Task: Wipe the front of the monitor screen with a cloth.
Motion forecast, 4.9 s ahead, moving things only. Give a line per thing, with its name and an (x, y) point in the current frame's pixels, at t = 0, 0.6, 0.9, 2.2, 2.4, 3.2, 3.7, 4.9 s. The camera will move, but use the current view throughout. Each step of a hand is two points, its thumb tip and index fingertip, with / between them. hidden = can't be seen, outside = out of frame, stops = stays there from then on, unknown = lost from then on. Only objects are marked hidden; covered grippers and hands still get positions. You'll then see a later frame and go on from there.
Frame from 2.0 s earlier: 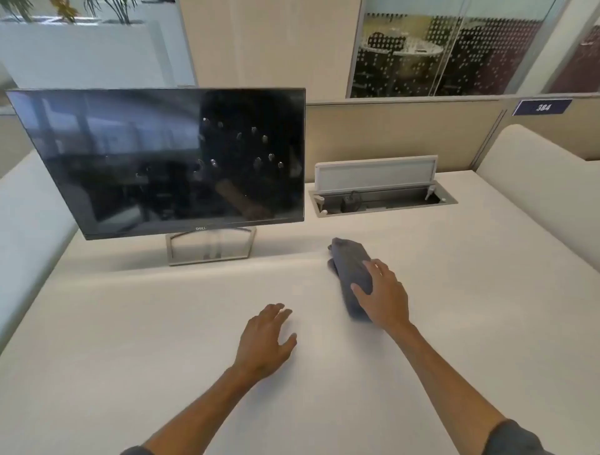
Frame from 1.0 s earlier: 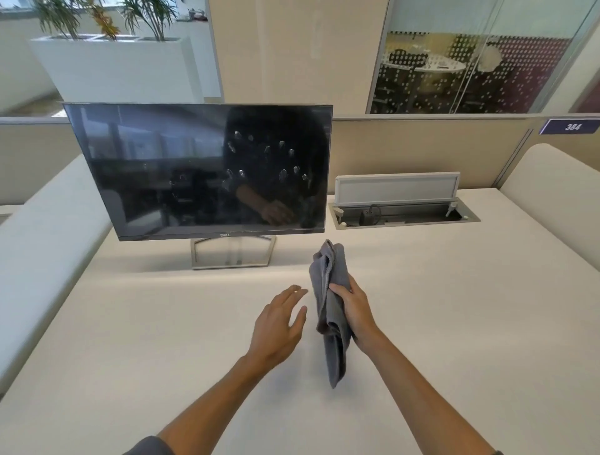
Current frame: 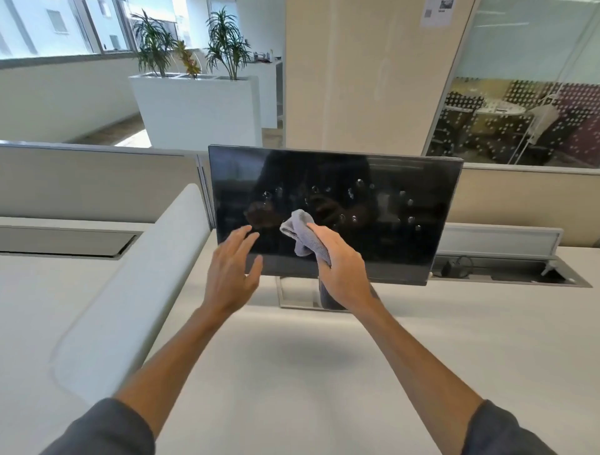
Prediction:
grey cleaning cloth: (314, 246) (273, 170) (274, 209) (300, 191) (310, 249) (334, 252) (353, 235) (392, 189)
left hand: (258, 257)/(255, 235) (193, 177)/(209, 137) (203, 185)/(218, 148) (216, 195)/(230, 149) (232, 195)/(242, 153) (258, 198)/(263, 158) (271, 196)/(274, 155) (305, 197)/(313, 155)
right hand: (311, 254)/(312, 226) (253, 180)/(229, 160) (255, 235)/(230, 218) (283, 211)/(256, 196) (300, 267)/(272, 261) (326, 264)/(297, 259) (341, 255)/(316, 243) (384, 203)/(370, 175)

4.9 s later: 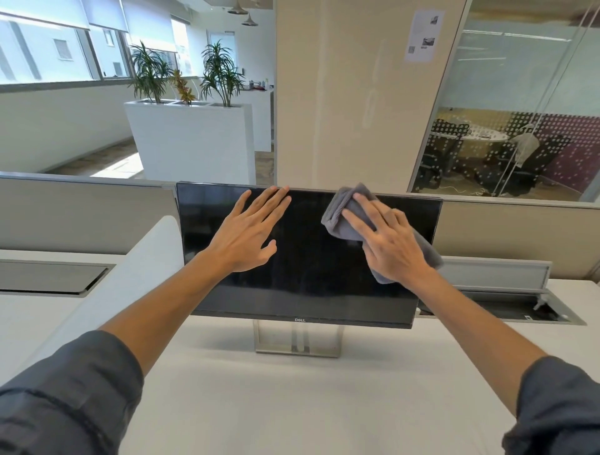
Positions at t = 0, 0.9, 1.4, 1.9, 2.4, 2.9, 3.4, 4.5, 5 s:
grey cleaning cloth: (370, 230) (406, 319) (421, 262) (401, 351) (396, 350) (408, 235) (352, 234) (225, 213) (278, 220)
left hand: (278, 238)/(286, 194) (293, 240)/(303, 196) (292, 240)/(302, 196) (278, 249)/(285, 206) (248, 253)/(248, 209) (227, 227)/(215, 182) (218, 225)/(207, 183) (188, 225)/(172, 176) (211, 226)/(210, 182)
right hand: (363, 244)/(347, 216) (403, 337)/(377, 308) (424, 270)/(423, 239) (394, 364)/(393, 328) (384, 338)/(394, 307) (415, 213)/(424, 183) (344, 207)/(344, 187) (199, 183)/(189, 171) (259, 188)/(251, 176)

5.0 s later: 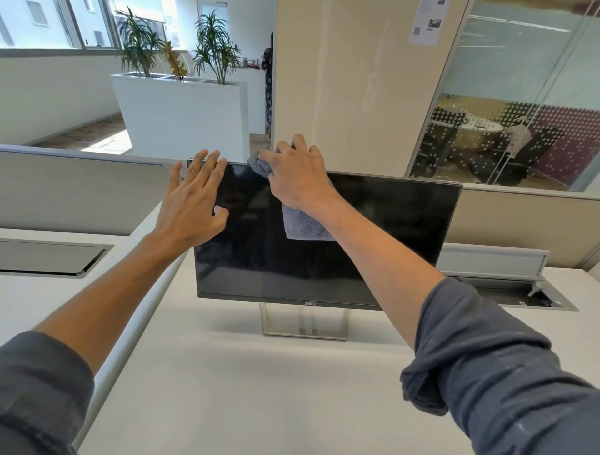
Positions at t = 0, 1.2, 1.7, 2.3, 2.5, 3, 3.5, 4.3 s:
grey cleaning cloth: (295, 202) (464, 224) (467, 232) (438, 290) (428, 317) (417, 369) (406, 388) (326, 352)
left hand: (226, 206)/(225, 160) (298, 209)/(305, 163) (323, 209)/(336, 166) (331, 216)/(338, 169) (333, 215)/(338, 169) (334, 216)/(337, 169) (362, 268)/(359, 233) (314, 318)/(316, 309)
right hand: (277, 167)/(268, 154) (461, 190)/(460, 177) (484, 197)/(493, 171) (447, 245)/(450, 230) (436, 278)/(437, 257) (420, 329)/(419, 307) (404, 339)/(427, 330) (338, 326)/(338, 324)

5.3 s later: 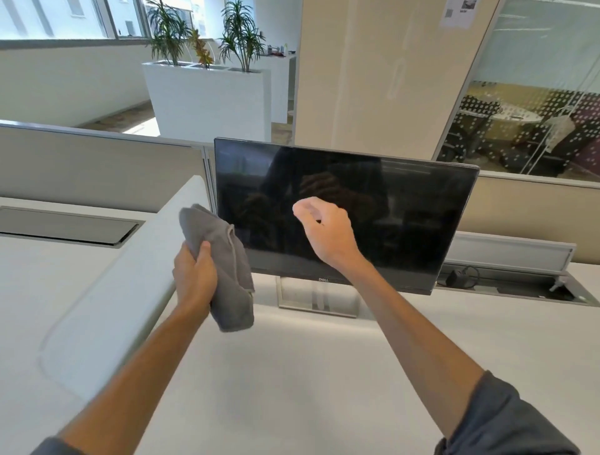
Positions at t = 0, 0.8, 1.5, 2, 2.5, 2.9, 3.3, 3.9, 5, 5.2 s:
grey cleaning cloth: (223, 267) (210, 187) (206, 288) (209, 319) (245, 330) (275, 341) (292, 344) (287, 334) (293, 334) (282, 335)
left hand: (202, 241)/(203, 239) (208, 164)/(218, 159) (210, 256)/(213, 259) (218, 290)/(220, 288) (237, 302)/(246, 291) (268, 318)/(275, 311) (295, 304)/(298, 308) (266, 305)/(279, 310) (262, 301)/(279, 304) (267, 284)/(284, 297)
right hand: (298, 204)/(292, 207) (302, 159)/(318, 159) (302, 160)/(314, 148) (301, 161)/(314, 146) (295, 252)/(306, 228) (284, 314)/(286, 315) (275, 318)/(289, 298) (304, 305)/(299, 305) (307, 302)/(308, 290) (264, 336)/(267, 306)

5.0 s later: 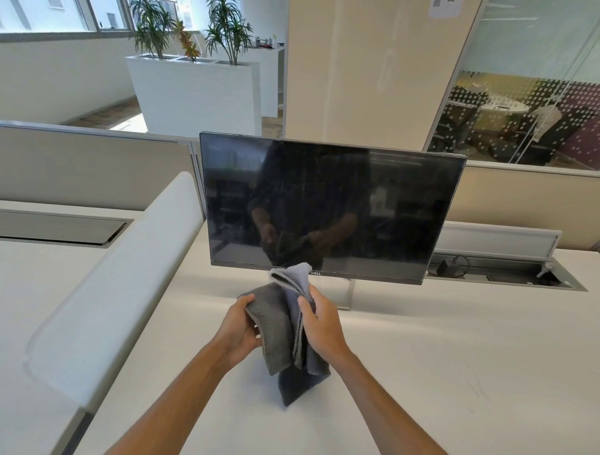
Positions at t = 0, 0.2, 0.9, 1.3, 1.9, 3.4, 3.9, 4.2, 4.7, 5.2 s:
grey cleaning cloth: (286, 328) (275, 330) (243, 289) (239, 289) (263, 298) (319, 306) (349, 309) (371, 313) (416, 329) (402, 318)
left hand: (254, 296)/(271, 299) (258, 280)/(276, 292) (202, 269)/(201, 252) (199, 269)/(207, 245) (200, 274)/(206, 244) (254, 312)/(260, 271) (263, 325)/(272, 283) (267, 327)/(274, 283) (271, 327)/(274, 282) (275, 316)/(277, 276)
right hand: (299, 295)/(300, 284) (256, 331)/(259, 301) (235, 290)/(234, 261) (213, 290)/(217, 269) (248, 281)/(254, 264) (301, 291)/(309, 273) (331, 291)/(339, 274) (352, 291)/(360, 272) (405, 305)/(418, 295) (408, 293)/(419, 282)

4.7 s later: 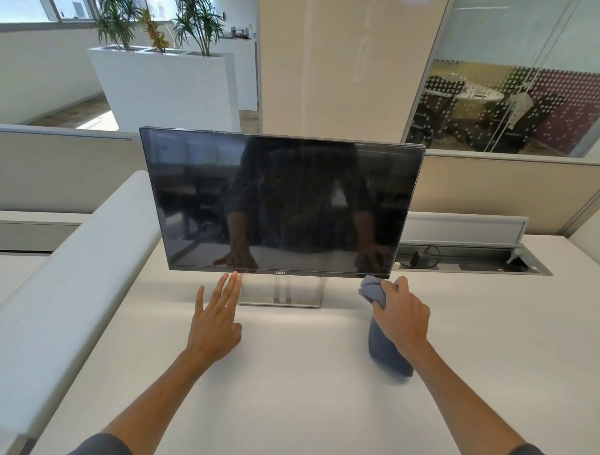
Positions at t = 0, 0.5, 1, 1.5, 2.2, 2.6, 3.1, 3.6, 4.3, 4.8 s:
grey cleaning cloth: (384, 325) (368, 314) (379, 186) (289, 164) (238, 163) (342, 172) (424, 167) (404, 203) (383, 308) (329, 294)
left hand: (236, 332)/(238, 284) (239, 319)/(240, 278) (234, 225)/(231, 192) (174, 168)/(154, 127) (167, 177)/(156, 129) (193, 174)/(181, 126) (245, 168)/(239, 126) (250, 173)/(239, 128) (263, 188)/(248, 142) (330, 269)/(328, 261)
right hand: (373, 300)/(385, 289) (373, 289)/(385, 277) (391, 162)/(403, 142) (278, 125)/(283, 124) (224, 127)/(219, 123) (336, 138)/(331, 136) (459, 137)/(460, 116) (428, 177)/(421, 167) (397, 277)/(402, 279) (318, 281)/(342, 254)

